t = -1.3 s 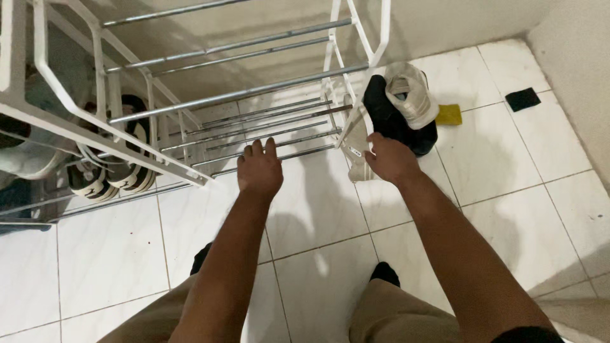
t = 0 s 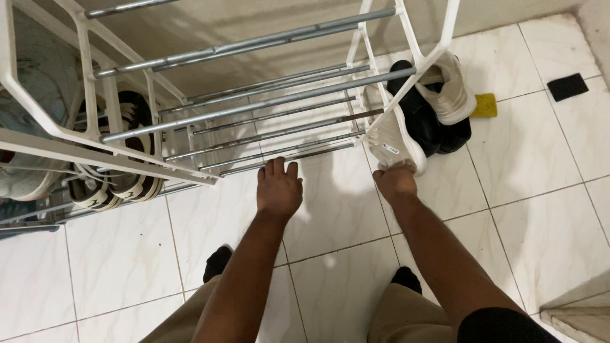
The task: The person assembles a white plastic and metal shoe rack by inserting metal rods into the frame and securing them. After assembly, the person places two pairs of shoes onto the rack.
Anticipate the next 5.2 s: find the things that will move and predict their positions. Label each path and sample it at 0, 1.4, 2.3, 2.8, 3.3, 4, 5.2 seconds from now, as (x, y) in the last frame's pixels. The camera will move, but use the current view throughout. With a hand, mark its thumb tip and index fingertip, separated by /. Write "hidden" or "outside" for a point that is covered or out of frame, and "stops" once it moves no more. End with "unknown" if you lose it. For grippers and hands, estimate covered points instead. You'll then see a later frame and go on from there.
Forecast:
off-white knit sneaker with tied laces: (392, 141) (380, 173) (388, 171) (378, 215) (294, 249) (198, 289) outside
off-white knit sneaker with tucked laces: (445, 88) (451, 89) (442, 141) (442, 235) (386, 269) (291, 329) outside
left hand: (299, 181)/(291, 168) (353, 214)/(358, 209) (377, 208)/(376, 202) (380, 244)/(380, 217) (296, 297)/(288, 259) (208, 334)/(191, 298) outside
right hand: (392, 181)/(384, 170) (448, 129)/(444, 104) (441, 173)/(455, 155) (442, 218)/(455, 199) (401, 255)/(422, 225) (343, 298)/(364, 265) (340, 329)/(381, 291)

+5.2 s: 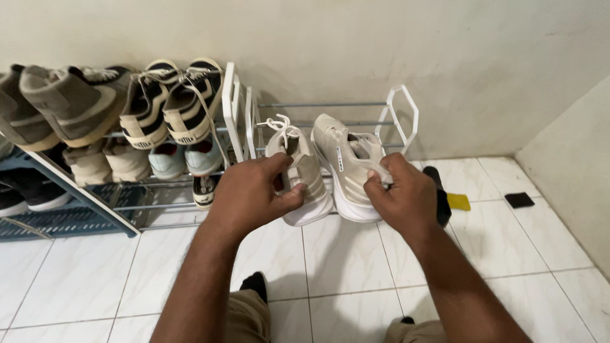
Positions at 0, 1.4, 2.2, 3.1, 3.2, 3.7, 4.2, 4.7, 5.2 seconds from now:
off-white knit sneaker with tied laces: (297, 171) (276, 121) stops
off-white knit sneaker with tucked laces: (347, 167) (315, 117) (319, 119) stops
left hand: (301, 190)/(289, 170) (287, 158)/(265, 118) (296, 168)/(260, 131) (291, 160)/(258, 134) (291, 160)/(259, 135) (288, 167)/(257, 139) (290, 166)/(256, 141) (290, 164)/(257, 140) (288, 170)/(257, 142)
right hand: (371, 173)/(382, 166) (318, 130)/(326, 125) (310, 149)/(340, 121) (315, 149)/(339, 124) (314, 151)/(338, 125) (314, 149)/(337, 124) (313, 151)/(336, 129) (312, 149)/(339, 129) (313, 150)/(344, 127)

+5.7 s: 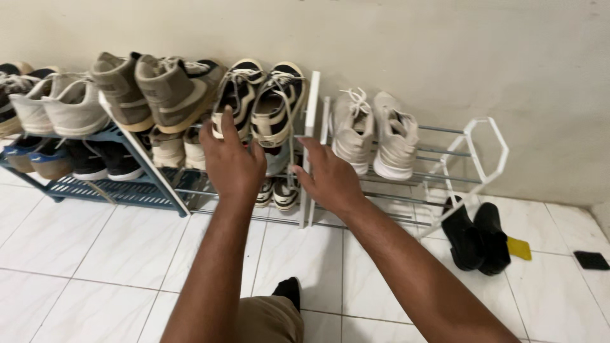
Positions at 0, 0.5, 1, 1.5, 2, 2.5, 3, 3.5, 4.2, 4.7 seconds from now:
black sneaker with cream stripe: (236, 97) (239, 98) (234, 95) (323, 64) (472, 126) (467, 135) (467, 137) (460, 132) (454, 141) (454, 141)
black sneaker with cream stripe: (278, 103) (281, 102) (289, 104) (378, 92) (501, 158) (494, 157) (493, 157) (488, 154) (480, 156) (488, 153)
left hand: (255, 141)/(227, 109) (238, 138)/(230, 124) (254, 151)/(235, 132) (338, 141)/(319, 117) (480, 176)/(471, 156) (477, 177)/(467, 161) (478, 185)/(468, 171) (463, 183)/(452, 168) (471, 233)/(466, 216) (433, 184)/(438, 130)
right hand: (296, 168)/(306, 135) (269, 148)/(278, 124) (290, 159)/(305, 131) (378, 157)/(397, 130) (498, 208)/(516, 185) (491, 203)/(503, 179) (497, 206)/(505, 185) (490, 195)/(499, 173) (505, 240)/(517, 236) (470, 188)/(488, 173)

